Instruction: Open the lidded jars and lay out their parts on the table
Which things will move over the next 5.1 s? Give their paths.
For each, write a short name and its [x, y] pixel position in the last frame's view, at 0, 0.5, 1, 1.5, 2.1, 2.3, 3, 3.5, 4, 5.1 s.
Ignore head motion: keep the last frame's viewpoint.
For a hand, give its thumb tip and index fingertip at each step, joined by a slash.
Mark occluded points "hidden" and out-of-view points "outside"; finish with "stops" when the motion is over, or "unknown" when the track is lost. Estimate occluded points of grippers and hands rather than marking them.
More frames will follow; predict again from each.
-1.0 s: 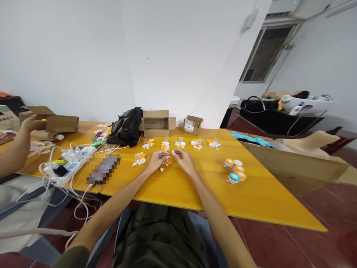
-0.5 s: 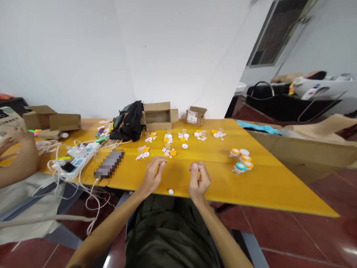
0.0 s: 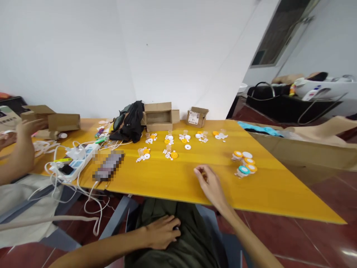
orange jar lid: [175, 155] [174, 152] [190, 154] [178, 151] stops
white plastic disc: [188, 147] [188, 147] [188, 147] [188, 147] [188, 147] [188, 147] [188, 147] [181, 148] hidden [173, 147]
small white cap: [174, 194] [177, 196] [179, 197] [172, 171] [175, 166] [176, 165] [176, 156] stops
left hand: [175, 240]/[179, 235] [180, 240]/[187, 243] [182, 201]/[180, 202] [175, 173]/[172, 173] [175, 170]/[173, 171] [171, 165]/[171, 168] [173, 151]/[175, 154] [169, 152]/[171, 144] [167, 151]/[169, 143] [170, 155]/[171, 154]
right hand: [195, 167]/[194, 170] [175, 156]/[172, 157] [191, 156]/[188, 158] [172, 167]/[171, 169] [172, 169]/[174, 169] [175, 165]/[176, 165] [184, 154]/[180, 155] [183, 149]/[178, 151] [174, 148]/[170, 150] [188, 154]/[182, 152]

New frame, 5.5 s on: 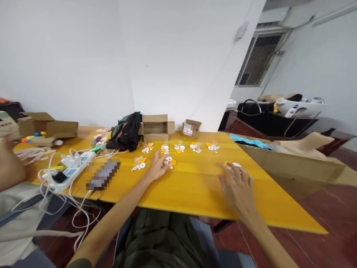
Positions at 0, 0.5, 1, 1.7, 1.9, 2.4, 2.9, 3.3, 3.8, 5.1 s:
teal and white jar lid: [225, 180] [215, 179] [205, 178] [185, 161] [186, 161] [187, 160] [189, 161] stops
left hand: [169, 165]/[170, 157] [172, 166]/[174, 164] [170, 166]/[173, 154] [175, 165]/[178, 161] [174, 165]/[177, 164] [172, 165]/[175, 157] [168, 166]/[164, 150] [165, 165]/[165, 152] [163, 161]/[162, 152] [150, 165]/[158, 162]
right hand: [221, 174]/[218, 166] [228, 183]/[220, 177] [202, 180]/[200, 173] [180, 165]/[180, 160] [182, 165]/[182, 159] [183, 165]/[183, 159] [186, 165]/[186, 163] stops

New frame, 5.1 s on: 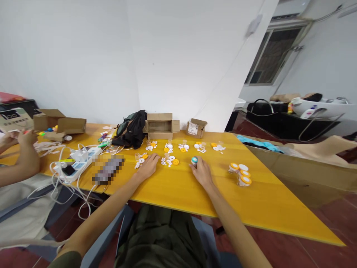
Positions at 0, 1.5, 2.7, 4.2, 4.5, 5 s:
teal and white jar lid: [194, 159] [193, 160] [179, 162] stops
left hand: [153, 162]/[161, 160] [146, 156]/[147, 159] [181, 165]/[184, 161] stops
right hand: [191, 164]/[191, 160] [190, 165]/[189, 161] [179, 168]/[182, 164] [183, 161]/[183, 165] [182, 163]/[181, 160] [182, 163]/[181, 161]

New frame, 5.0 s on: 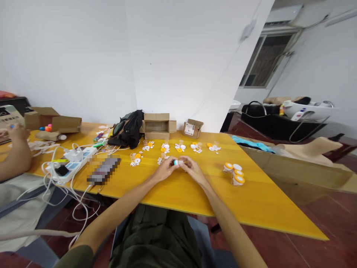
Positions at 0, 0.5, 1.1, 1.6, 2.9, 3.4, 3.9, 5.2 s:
teal and white jar lid: [176, 162] [176, 162] [175, 161] [175, 162] [174, 160] [168, 156] [167, 155] [152, 149]
clear plastic jar: [181, 163] [181, 163] [182, 163] [182, 163] [182, 162] [189, 163] [186, 160] [179, 154]
white plastic jar insert: hidden hidden hidden hidden hidden [174, 154] [173, 153] [156, 148]
left hand: [179, 166]/[179, 162] [179, 165]/[179, 163] [178, 165]/[179, 163] [179, 164]/[179, 163] [178, 161]/[178, 163] [172, 156]/[171, 155] [170, 156]/[170, 154] [153, 147]/[155, 147]
right hand: [179, 163]/[177, 161] [179, 163]/[178, 161] [179, 163]/[178, 162] [180, 161]/[177, 164] [179, 163]/[178, 160] [183, 162]/[184, 162] [183, 160]/[183, 158] [165, 154]/[160, 152]

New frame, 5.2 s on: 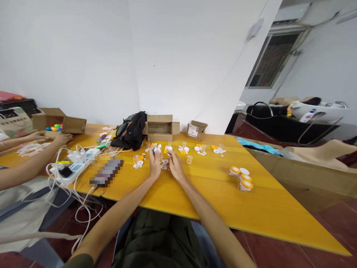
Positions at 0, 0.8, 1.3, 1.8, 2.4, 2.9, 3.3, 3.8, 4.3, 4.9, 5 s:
teal and white jar lid: [156, 151] [173, 160] [179, 168] stops
white plastic jar insert: [160, 150] [178, 158] [184, 167] [183, 169] [184, 171] [184, 171] [184, 171] [184, 170] [186, 168] stops
left hand: [157, 149]/[158, 149] [176, 163]/[175, 158] [181, 173]/[182, 168] [180, 174]/[181, 170] [179, 174]/[180, 173] [179, 174]/[181, 173] [180, 174]/[180, 173] [178, 173]/[180, 170] [179, 174]/[181, 170] stops
right hand: [169, 157]/[163, 154] [182, 159]/[179, 154] [185, 163]/[182, 168] [179, 169]/[179, 171] [181, 173]/[180, 174] [181, 173]/[180, 174] [181, 173]/[180, 173] [181, 171]/[183, 172] [182, 169]/[185, 169] stops

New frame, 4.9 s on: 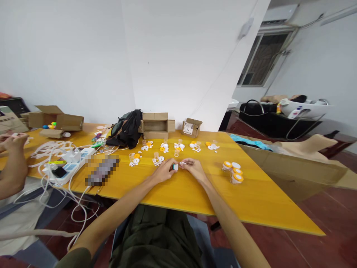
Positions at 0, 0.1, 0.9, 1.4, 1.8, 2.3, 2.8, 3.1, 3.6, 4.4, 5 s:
left hand: [175, 171]/[179, 166] [175, 171]/[179, 166] [178, 171]/[181, 166] [178, 170]/[181, 165] [177, 170]/[181, 167] [177, 170]/[181, 161] [178, 164]/[181, 163] [176, 162]/[177, 161] [177, 161]/[177, 160] stops
right hand: [178, 165]/[181, 164] [178, 164]/[181, 164] [179, 162]/[181, 163] [179, 161]/[181, 163] [180, 160]/[181, 162] [181, 160]/[180, 158] [176, 165]/[176, 160] [175, 163]/[175, 164] [177, 161]/[173, 164] [179, 160]/[180, 168] [181, 158]/[181, 168]

